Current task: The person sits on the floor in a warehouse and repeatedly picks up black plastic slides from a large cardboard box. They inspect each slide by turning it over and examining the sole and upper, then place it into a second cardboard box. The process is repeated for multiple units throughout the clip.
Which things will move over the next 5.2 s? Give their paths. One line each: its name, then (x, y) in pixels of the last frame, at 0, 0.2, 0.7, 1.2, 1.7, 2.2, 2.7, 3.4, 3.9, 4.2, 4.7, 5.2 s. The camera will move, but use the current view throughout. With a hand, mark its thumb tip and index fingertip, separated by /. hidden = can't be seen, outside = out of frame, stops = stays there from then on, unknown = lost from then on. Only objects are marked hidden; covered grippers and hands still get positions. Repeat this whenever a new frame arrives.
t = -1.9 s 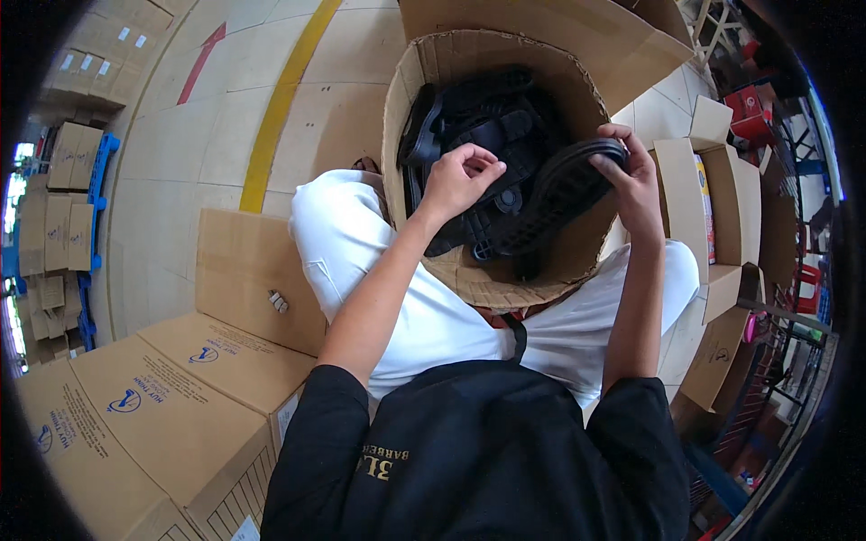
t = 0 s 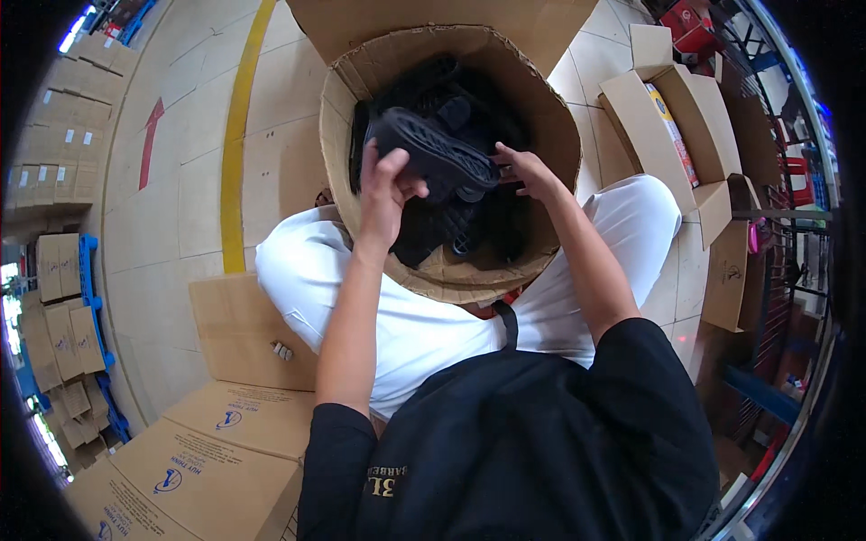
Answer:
black plastic slide sole: (436, 151) (420, 147) (458, 199) hidden hidden hidden hidden hidden hidden hidden hidden hidden
black plastic slide sole: hidden hidden hidden hidden hidden (508, 240) (510, 242) (499, 169) (457, 152) (477, 181) (494, 161) (493, 176)
left hand: (400, 156)/(404, 137) (343, 147)/(367, 148) (354, 155)/(406, 165) (344, 148)/(372, 140) (356, 147)/(379, 143) (366, 142)/(389, 143) (395, 141)/(413, 148) (454, 172)/(453, 194) (445, 206)/(451, 171) (451, 220)/(453, 188) (464, 226)/(472, 163) (463, 242)/(480, 163)
right hand: (495, 145)/(491, 162) (504, 131)/(498, 154) (491, 133)/(478, 132) outside (519, 4)/(519, 11) (490, 231)/(507, 226) (493, 243)/(497, 232) (526, 150)/(520, 169) (483, 139)/(468, 137) (521, 108)/(505, 100) (550, 97)/(532, 99) (533, 112)/(515, 114)

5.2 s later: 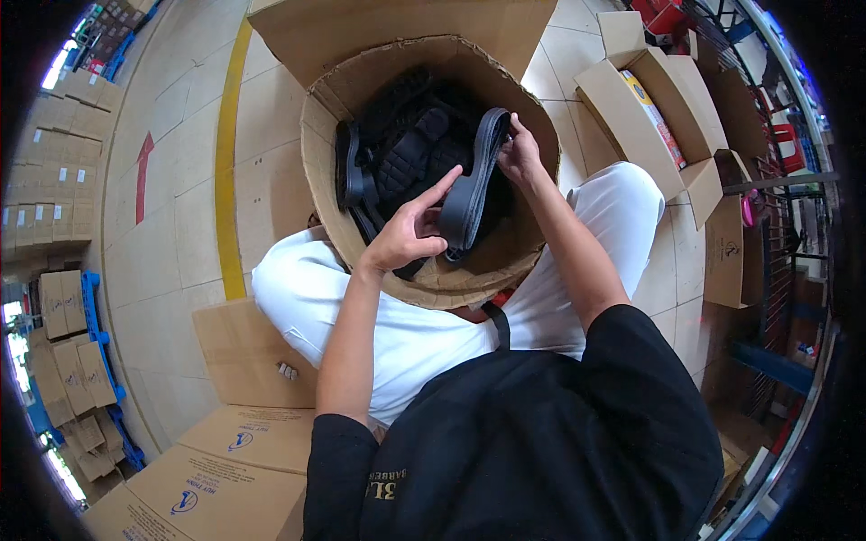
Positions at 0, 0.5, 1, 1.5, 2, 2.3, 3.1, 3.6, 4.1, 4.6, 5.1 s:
black plastic slide sole: (474, 183) (455, 175) (419, 156) (446, 214) (482, 154) (473, 234) hidden hidden hidden hidden hidden
black plastic slide sole: hidden hidden hidden hidden hidden hidden (451, 93) (473, 122) (475, 119) (492, 115) (475, 164)
left hand: (447, 249)/(458, 171) (440, 205)/(432, 154) (353, 162)/(385, 162) (357, 163)/(392, 191) (328, 163)/(357, 168) (327, 164)/(356, 169) (332, 169)/(359, 174) (333, 172)/(358, 177) (344, 169)/(370, 179) (388, 171)/(393, 174) (439, 214)/(454, 190)
right hand: (511, 115)/(493, 119) (482, 142)/(471, 156) (487, 136)/(473, 160) (467, 142)/(456, 150) (452, 23)/(431, 34) (434, 130)/(420, 142) outside (502, 132)/(499, 143) (502, 151)/(507, 138) (518, 82)/(522, 68) (526, 81)/(508, 66)

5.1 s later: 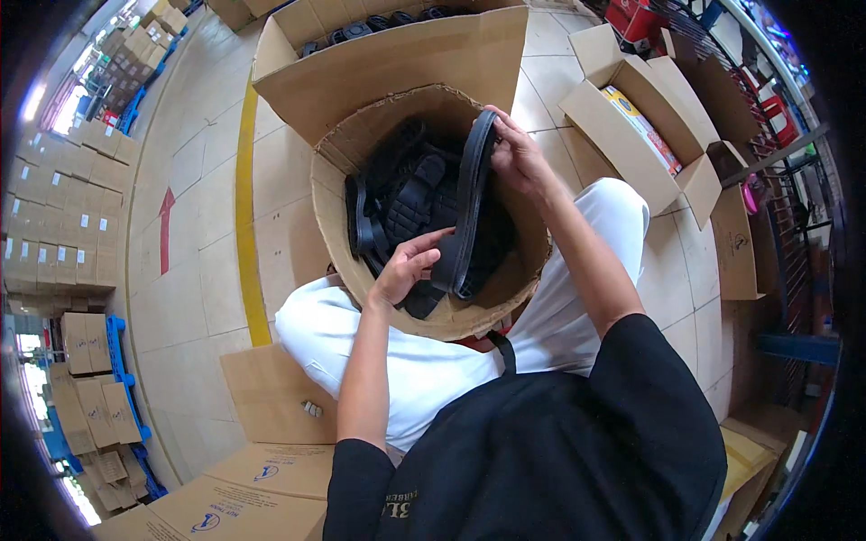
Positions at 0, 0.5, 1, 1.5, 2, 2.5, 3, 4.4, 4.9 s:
black plastic slide sole: (467, 203) (466, 210) (456, 221) (412, 199) (447, 248) outside hidden hidden hidden
black plastic slide sole: hidden hidden hidden hidden hidden hidden hidden (415, 202) (448, 212)
left hand: (437, 253)/(450, 230) (444, 265)/(450, 222) (442, 270)/(435, 204) (351, 217)/(380, 215) (334, 221)/(371, 248) (333, 218)/(364, 237) (338, 220)/(364, 243) (427, 224)/(414, 210) (451, 257)/(439, 216)
right hand: (500, 119)/(483, 108) (489, 137)/(476, 139) (472, 184)/(469, 188) (469, 177)/(467, 191) (464, 172)/(454, 180) outside (501, 7)/(496, 6) (431, 219)/(435, 233) (473, 150)/(468, 138)

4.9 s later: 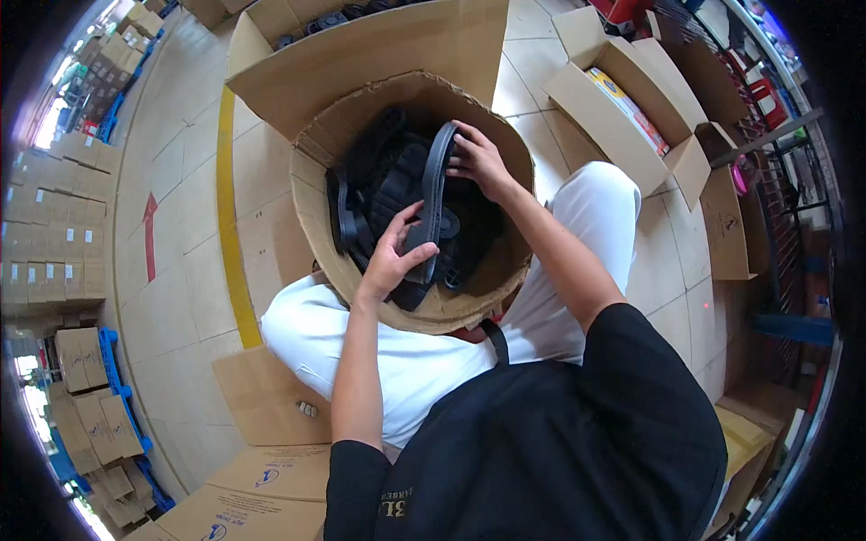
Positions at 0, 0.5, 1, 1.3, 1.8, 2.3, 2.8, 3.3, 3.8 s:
black plastic slide sole: (432, 203) (439, 202) (427, 207) (395, 199) (386, 199) (376, 46) hidden hidden hidden
black plastic slide sole: hidden hidden hidden hidden hidden (404, 208) (404, 208) (430, 212) (404, 189)
left hand: (436, 249)/(423, 207) (439, 256)/(426, 207) (411, 246)/(397, 188) (357, 213)/(358, 199) (317, 220)/(345, 215) (308, 222)/(330, 219) (323, 219)/(347, 224) (323, 217)/(347, 222) (374, 211)/(381, 214)
right hand: (456, 138)/(451, 125) (461, 142)/(453, 140) (448, 174)/(448, 191) (451, 164)/(443, 195) (448, 153)/(436, 168) outside/(458, 5) outside/(473, 3) (459, 219)/(462, 229) (407, 198)/(423, 190)

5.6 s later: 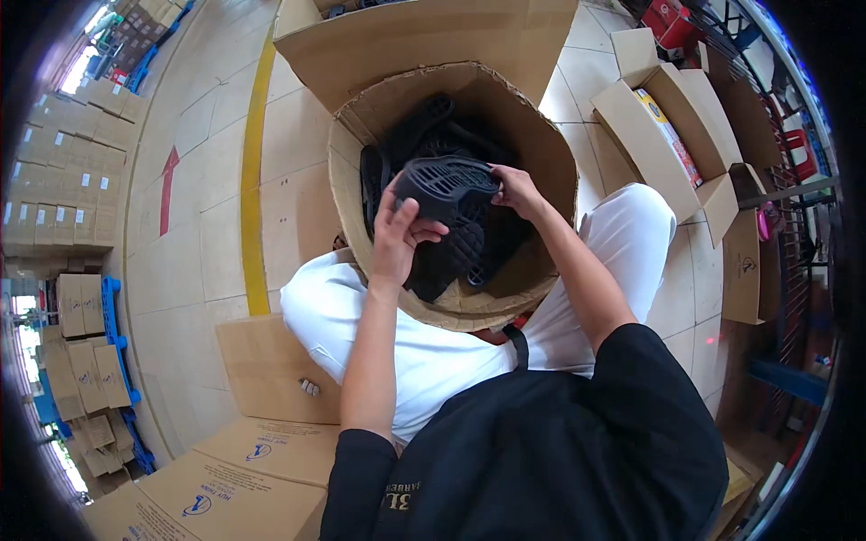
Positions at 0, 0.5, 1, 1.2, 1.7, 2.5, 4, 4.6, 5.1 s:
black plastic slide sole: (447, 187) (426, 176) (469, 260) (473, 237) outside hidden hidden hidden hidden
black plastic slide sole: hidden hidden hidden hidden (497, 243) (497, 251) (494, 175) (486, 196) (483, 199)
left hand: (415, 206)/(416, 176) (348, 195)/(382, 188) (358, 194)/(395, 197) (344, 197)/(375, 194) (365, 196)/(393, 195) (364, 198)/(382, 201) (468, 240)/(460, 188) (463, 229)/(465, 204) (456, 257)/(468, 209)
right hand: (496, 170)/(485, 168) (503, 154)/(492, 165) (466, 190)/(457, 188) (474, 168)/(465, 164) (485, 10)/outside (505, 219)/(503, 227) (533, 116)/(518, 113) (525, 121)/(511, 114) (508, 143)/(510, 152)

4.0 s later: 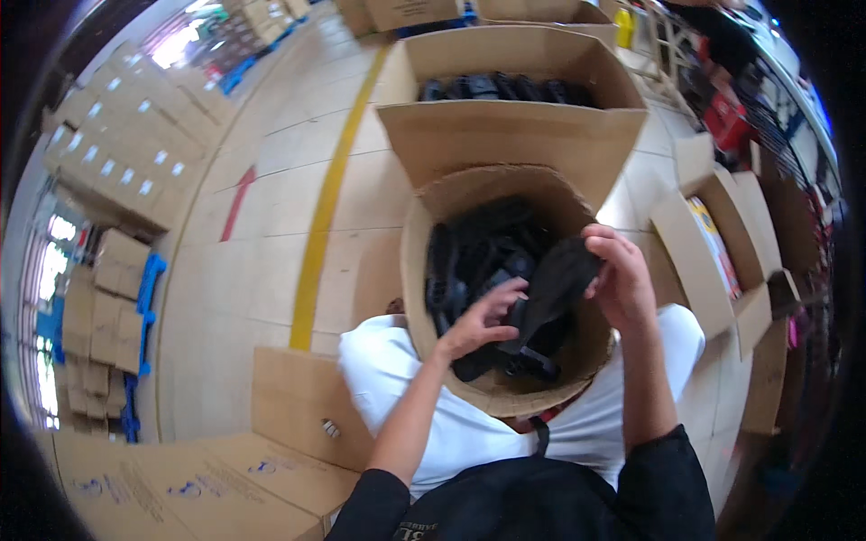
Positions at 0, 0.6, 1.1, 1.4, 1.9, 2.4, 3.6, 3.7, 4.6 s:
black plastic slide sole: (552, 291) (540, 299) (537, 300) (521, 292) (493, 276) (510, 351) hidden hidden hidden
black plastic slide sole: hidden hidden hidden hidden hidden hidden (521, 330) (520, 334) (525, 284)
left hand: (517, 335)/(519, 288) (514, 324)/(520, 302) (504, 349)/(522, 307) (501, 327)/(504, 272) (433, 273)/(461, 277) (410, 273)/(454, 272) (395, 275)/(420, 272) (397, 275)/(422, 272) (519, 336)/(506, 289)
right hand: (593, 240)/(581, 234) (586, 232)/(575, 223) (568, 247)/(568, 256) (551, 269)/(547, 277) (552, 255)/(546, 279) (528, 285)/(519, 286) (505, 319)/(505, 322) (505, 343)/(517, 328) (533, 256)/(545, 229)

